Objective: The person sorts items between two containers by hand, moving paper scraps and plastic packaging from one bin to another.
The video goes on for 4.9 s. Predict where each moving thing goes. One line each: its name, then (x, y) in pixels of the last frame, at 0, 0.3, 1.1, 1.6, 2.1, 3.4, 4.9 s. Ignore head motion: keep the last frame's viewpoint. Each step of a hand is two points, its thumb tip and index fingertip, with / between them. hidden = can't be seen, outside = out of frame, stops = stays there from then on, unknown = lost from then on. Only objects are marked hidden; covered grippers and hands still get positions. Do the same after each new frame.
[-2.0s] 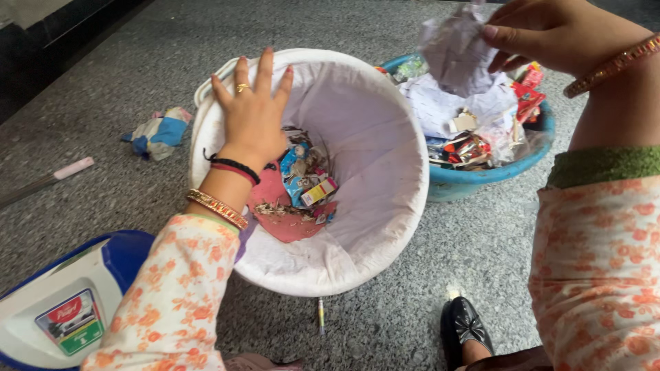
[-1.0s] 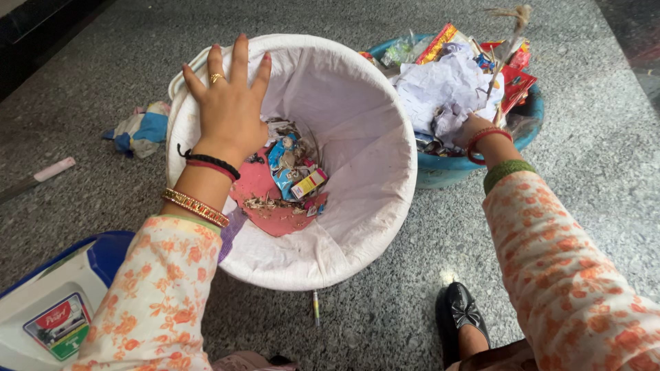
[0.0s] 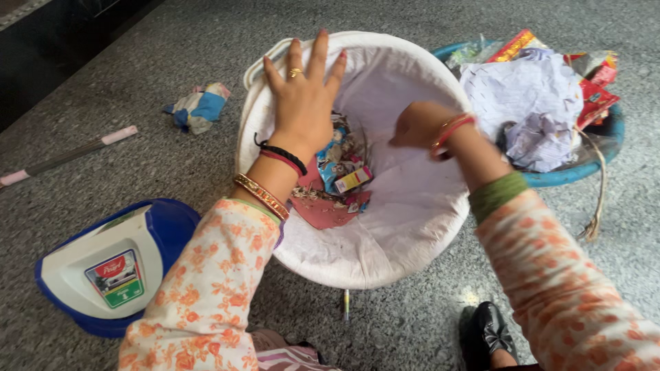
small yellow and pink box: (353, 179) (353, 179) (346, 179) (379, 182) (505, 82) hidden hidden
right hand: (393, 143)/(403, 139) (361, 200)/(357, 183) (362, 203)/(363, 187) (401, 180)/(384, 178) (527, 78)/(516, 59) (441, 107)/(434, 94) (328, 156)/(325, 143)

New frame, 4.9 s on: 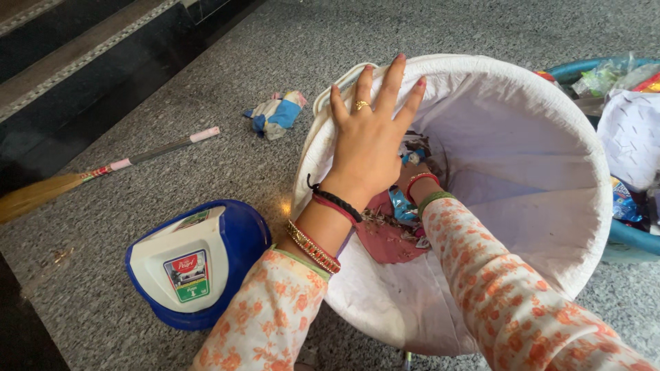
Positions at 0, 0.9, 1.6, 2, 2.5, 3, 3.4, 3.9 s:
blue bin with white liner: (452, 204) (442, 202) (432, 198) (433, 198) (432, 196) (437, 198) (447, 194) (446, 185)
light blue snack wrapper: (405, 196) (403, 195) outside outside outside stops
left hand: (389, 146)/(422, 81) (392, 151)/(422, 78) (390, 157)/(421, 79) (396, 154)/(424, 79) (394, 154)/(423, 75) (399, 146)/(398, 63) (349, 133)/(377, 79) (354, 117)/(362, 80)
right hand: (395, 177)/(393, 161) (432, 202)/(428, 184) outside outside (658, 109)/outside (536, 182)/(540, 116) (585, 151)/(548, 108) (508, 180)/(497, 126)

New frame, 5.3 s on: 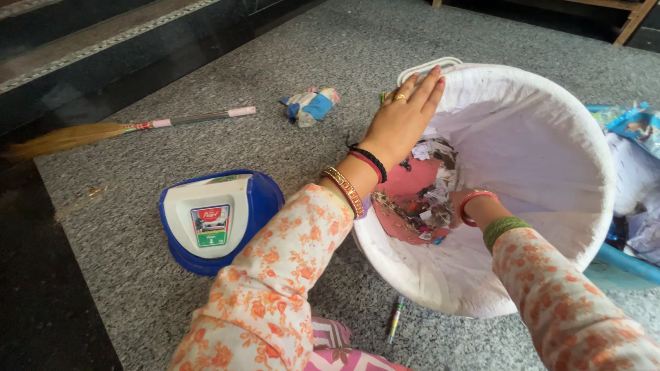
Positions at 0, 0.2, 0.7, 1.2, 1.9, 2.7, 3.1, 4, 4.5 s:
blue bin with white liner: (483, 190) (490, 196) (489, 192) (487, 195) (475, 188) (455, 182) (451, 183) (457, 184) (461, 189)
left hand: (420, 112)/(440, 79) (427, 114)/(447, 82) (411, 128)/(441, 84) (425, 127)/(449, 86) (423, 132)/(451, 86) (450, 151)/(450, 91) stops
right hand: (451, 236)/(451, 191) (438, 232)/(446, 182) (421, 246)/(425, 203) (416, 246)/(416, 196) (414, 244)/(412, 204) (413, 236)/(398, 202) (411, 219)/(399, 199) (435, 220)/(431, 205) (439, 214)/(440, 208)

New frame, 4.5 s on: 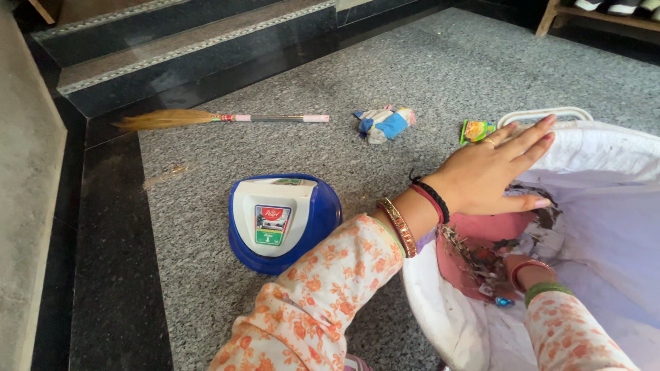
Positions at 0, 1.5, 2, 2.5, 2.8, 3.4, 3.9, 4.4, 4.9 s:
blue bin with white liner: (547, 253) (592, 267) (591, 268) (586, 264) (578, 253) (531, 230) (543, 236) (558, 250) (566, 258)
left hand: (542, 204)/(549, 135) (546, 189)/(548, 122) (542, 195)/(553, 125) (536, 193)/(548, 124) (526, 191)/(538, 118) (507, 181)/(535, 114) (499, 168)/(527, 113) (506, 164)/(551, 126) (517, 172)/(562, 129)
right hand: (503, 265)/(504, 258) outside unknown

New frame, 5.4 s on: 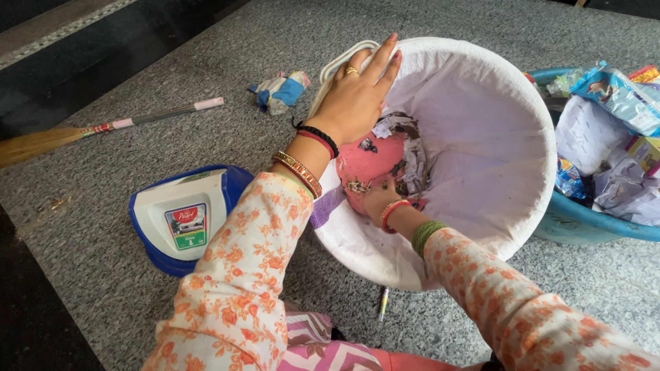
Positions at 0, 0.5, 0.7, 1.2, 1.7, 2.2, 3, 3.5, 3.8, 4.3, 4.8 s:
blue bin with white liner: (431, 163) (429, 158) (425, 155) (424, 152) (431, 149) (430, 147) (419, 152) stops
pink paper sheet: (369, 167) (396, 172) (423, 155) (463, 126) (509, 114) (520, 122) outside outside outside outside outside
left hand: (380, 103)/(397, 58) (375, 98)/(392, 51) (375, 97)/(390, 48) (368, 92)/(385, 42) (373, 89)/(388, 41) (373, 89)/(387, 41) (376, 93)/(391, 46) stops
right hand: (375, 216)/(361, 199) (421, 142)/(418, 139) (446, 110)/(449, 111) (516, 61)/(517, 59) (579, 37)/(578, 35) (571, 48)/(570, 47) outside outside outside outside outside

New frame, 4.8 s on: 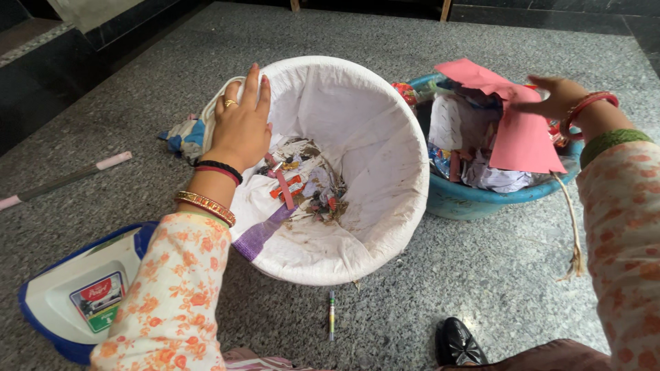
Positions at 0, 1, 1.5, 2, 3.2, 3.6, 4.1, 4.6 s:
blue bin with white liner: (321, 171) (334, 125) (330, 106) (326, 106) (333, 127) (327, 126) (318, 129) (336, 102)
pink paper sheet: (516, 113) (478, 112) (474, 110) (471, 112) (481, 107) (487, 105) (479, 108) (486, 110)
left hand: (266, 127)/(265, 81) (302, 76)/(306, 37) (310, 58)/(313, 23) (294, 59)/(291, 27) (276, 80)/(276, 60) (268, 78)/(270, 57) (266, 97)/(254, 65) (355, 69)/(337, 31)
right hand: (517, 109)/(531, 78) (470, 141)/(459, 107) (464, 139)/(451, 109) (459, 143)/(445, 113) (470, 140)/(466, 95) (470, 142)/(465, 99) (470, 142)/(465, 100) (476, 140)/(484, 96)

